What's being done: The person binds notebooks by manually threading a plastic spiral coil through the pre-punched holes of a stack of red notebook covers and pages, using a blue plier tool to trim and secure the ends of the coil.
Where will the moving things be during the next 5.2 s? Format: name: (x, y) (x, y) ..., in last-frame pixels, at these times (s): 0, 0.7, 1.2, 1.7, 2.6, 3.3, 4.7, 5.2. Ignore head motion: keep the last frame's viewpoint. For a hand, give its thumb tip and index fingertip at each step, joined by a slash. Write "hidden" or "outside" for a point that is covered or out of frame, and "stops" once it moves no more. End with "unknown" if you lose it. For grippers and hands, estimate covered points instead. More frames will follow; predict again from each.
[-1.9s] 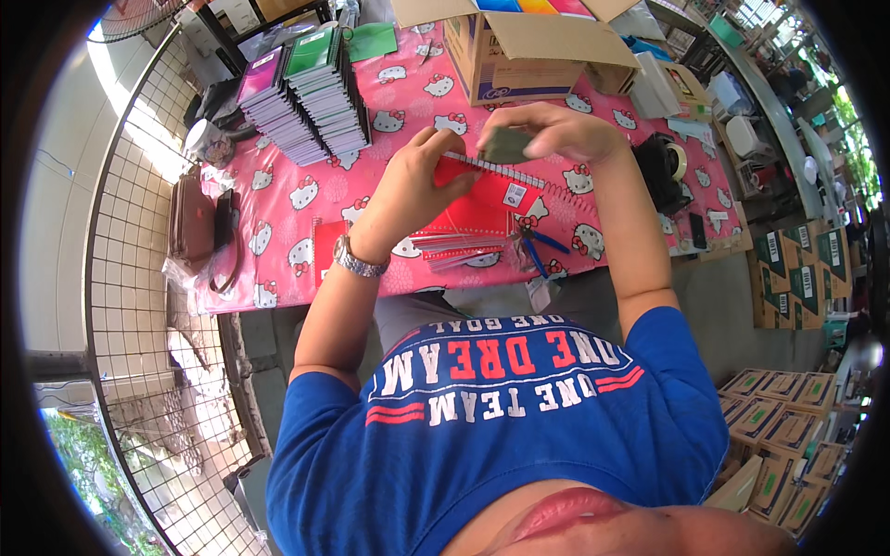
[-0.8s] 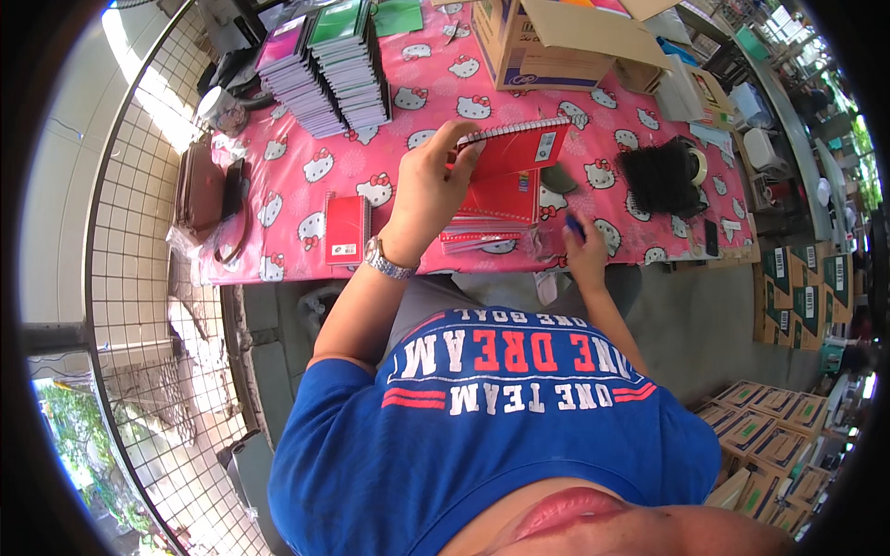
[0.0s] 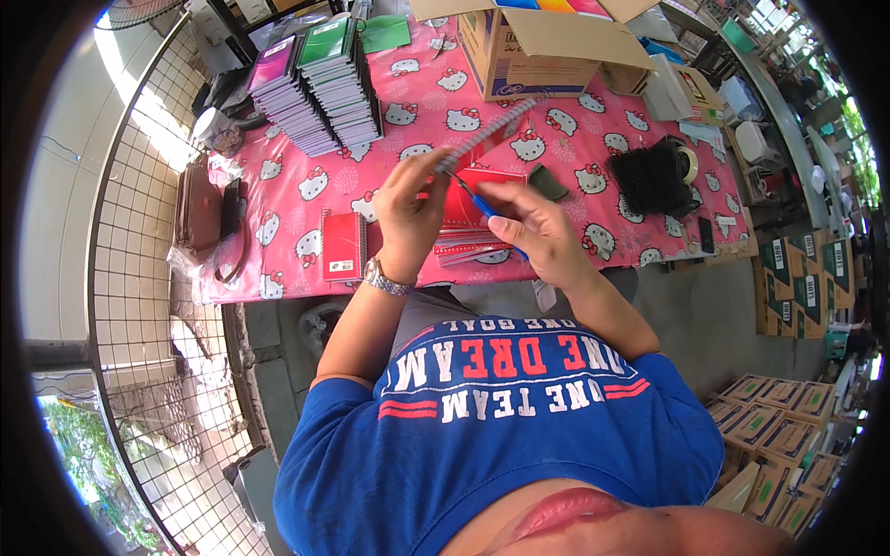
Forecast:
blue-handled pliers: (483, 206) (539, 243) stops
dark green rubber pad: (547, 183) (547, 183) (547, 183) (547, 183) (547, 183) (535, 178) (523, 154) (512, 153)
red notebook: (487, 139) (340, 249) stops
red notebook: (470, 197) (470, 197) (470, 197) (510, 190) (464, 171) (492, 175) (518, 180) (544, 186)
black spiral coil: (487, 131) (361, 248) (362, 240) stops
black spiral coil: hidden hidden hidden (561, 175) (566, 185) (561, 222) (540, 182) (523, 183)
left hand: (434, 166)/(435, 149) (323, 268)/(312, 263) (445, 217)/(445, 191) (496, 182)/(504, 167) (525, 185)/(531, 165) (509, 190)/(502, 167) (483, 178)/(470, 161) (493, 183)/(482, 161)
right hand: (496, 219)/(481, 190) (606, 183)/(613, 178) (610, 156)/(607, 141) (542, 178)/(535, 161) (552, 185)/(545, 153) (522, 186)/(544, 175) (552, 159)/(516, 139) (522, 171)/(497, 150)

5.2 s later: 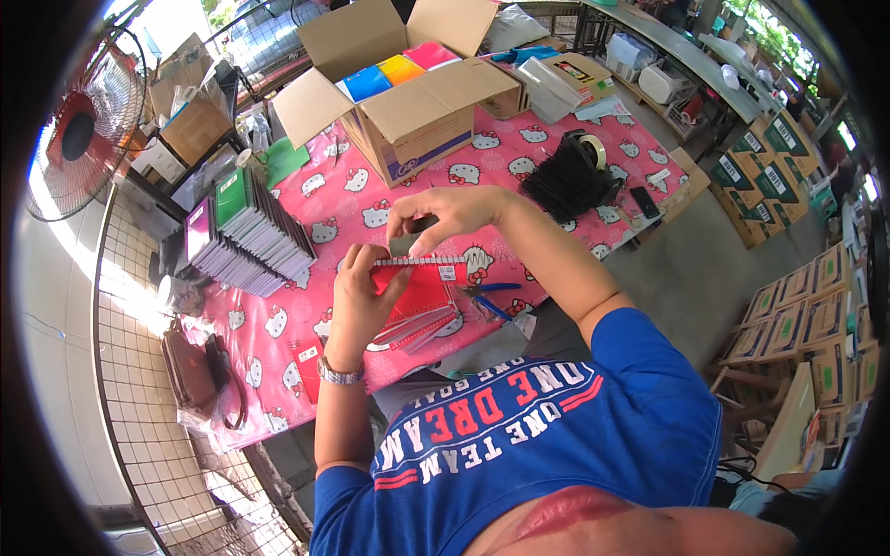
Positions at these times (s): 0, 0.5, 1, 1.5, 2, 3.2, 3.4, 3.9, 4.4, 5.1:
blue-handled pliers: (483, 295) (483, 295) (486, 256) (395, 295) (382, 319) (481, 300) stops
dark green rubber pad: (407, 240) (487, 230) stops
red notebook: (421, 272) (410, 246) (410, 249) (411, 243) (370, 251) (320, 364) (319, 359) stops
black spiral coil: (431, 260) (403, 230) (409, 232) (405, 229) (374, 240) (340, 361) (338, 351) stops
left hand: (405, 272)/(388, 258) (374, 262)/(368, 255) (382, 260)/(371, 252) (377, 268)/(372, 256) (347, 283)/(338, 271) (328, 366)/(299, 356) (354, 368)/(305, 353) (350, 373)/(313, 361) (345, 372)/(308, 365) (340, 365)/(306, 359)
right hand: (418, 255)/(394, 244) (469, 270)/(472, 237) (481, 272)/(487, 226) (416, 304)/(400, 265) (410, 310)/(388, 297) (549, 201)/(548, 189) (556, 199)/(550, 187) (552, 199)/(546, 187) (549, 186)/(544, 178) (558, 188)/(556, 178)

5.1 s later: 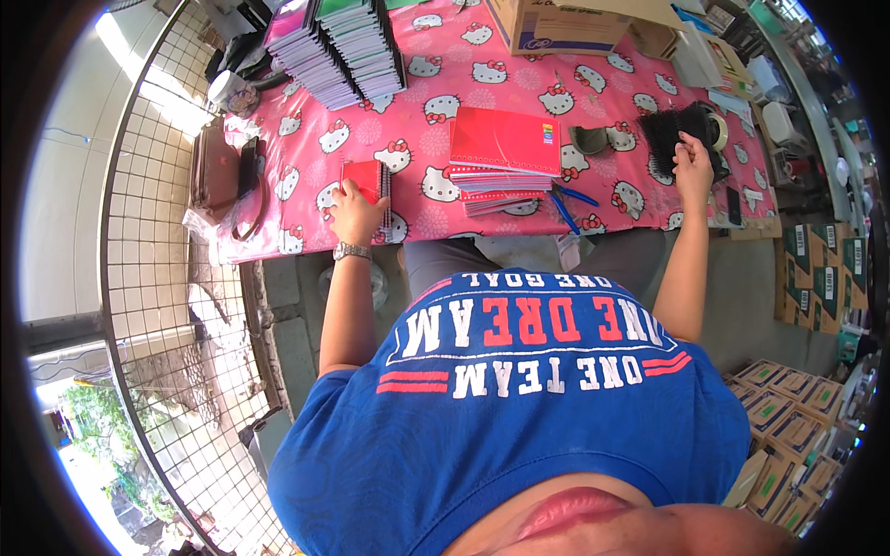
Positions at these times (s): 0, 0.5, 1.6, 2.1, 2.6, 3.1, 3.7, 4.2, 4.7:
dark green rubber pad: (588, 139) (588, 139) (588, 139) (584, 130) (577, 113) (564, 110) (542, 93) (533, 82) (585, 140)
red notebook: (506, 140) (506, 140) (542, 126) (542, 133) (533, 134) (537, 131) (536, 129) (529, 129) (542, 104)
black spiral coil: hidden hidden (606, 133) (600, 151) (619, 155) (599, 146) (565, 122) (551, 121) (542, 84)
left hand: (385, 203)/(350, 186) (454, 169)/(436, 129) (541, 126)/(546, 108) (543, 138)/(546, 119) (533, 135)/(522, 107) (536, 136)/(527, 104) (486, 114)/(483, 99) (483, 112)/(478, 92) (481, 101)/(472, 91)
right hand: (677, 143)/(678, 133) (665, 134)/(662, 115) (581, 138)/(572, 118) (578, 106)/(572, 87) (598, 118)/(554, 89) (584, 133)/(545, 108) (558, 98)/(516, 80) (545, 100)/(502, 85) (554, 207)/(570, 179)

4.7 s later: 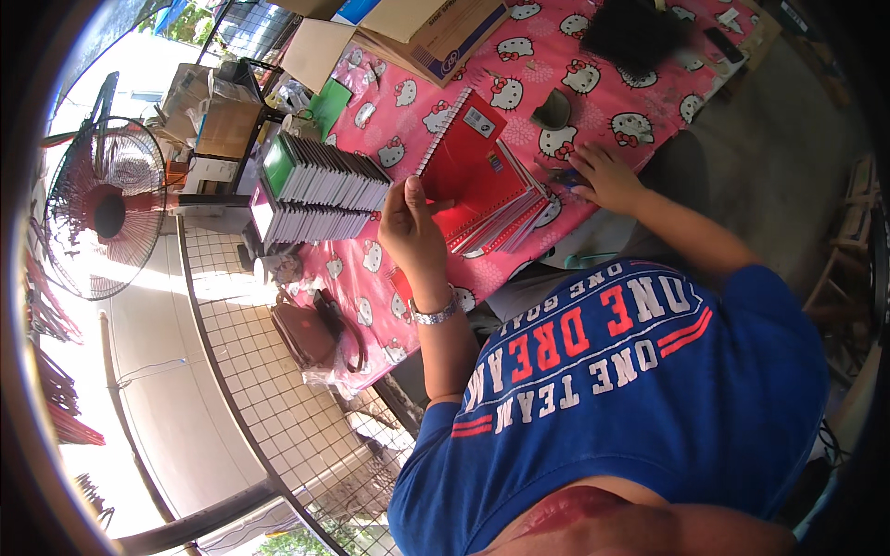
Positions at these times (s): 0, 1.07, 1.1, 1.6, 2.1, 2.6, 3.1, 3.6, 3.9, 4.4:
blue-handled pliers: (569, 178) (463, 206) (466, 207) (571, 158) (584, 178) stops
red notebook: (459, 146) (456, 143) (456, 144) (350, 257) (394, 286) (417, 292) (411, 273) stops
red notebook: (484, 195) (484, 195) (484, 195) (484, 195) (484, 195) (484, 195) (484, 195) (484, 155) (489, 156) (496, 166)
black spiral coil: (442, 132) (445, 143) (444, 144) (354, 253) (406, 272) (436, 283) (423, 274) hidden hidden hidden
black spiral coil: hidden hidden hidden hidden hidden hidden hidden (507, 132) (513, 129) (500, 154)
left hand: (422, 179)/(413, 172) (436, 201)/(424, 187) (434, 202)/(423, 187) (329, 284)/(326, 270) (379, 314)/(371, 311) (421, 321)/(412, 324) (504, 216)/(493, 190) (460, 162)/(455, 146) (467, 159)/(461, 151) (488, 165)/(478, 144)
right hand: (579, 184)/(572, 150) (471, 227)/(442, 191) (470, 227)/(447, 194) (521, 131)/(515, 123) (572, 123)/(577, 115) (604, 72)/(606, 64) (602, 38)/(602, 34) (506, 136)/(482, 126) (501, 137)/(481, 130) (505, 157)/(480, 127)

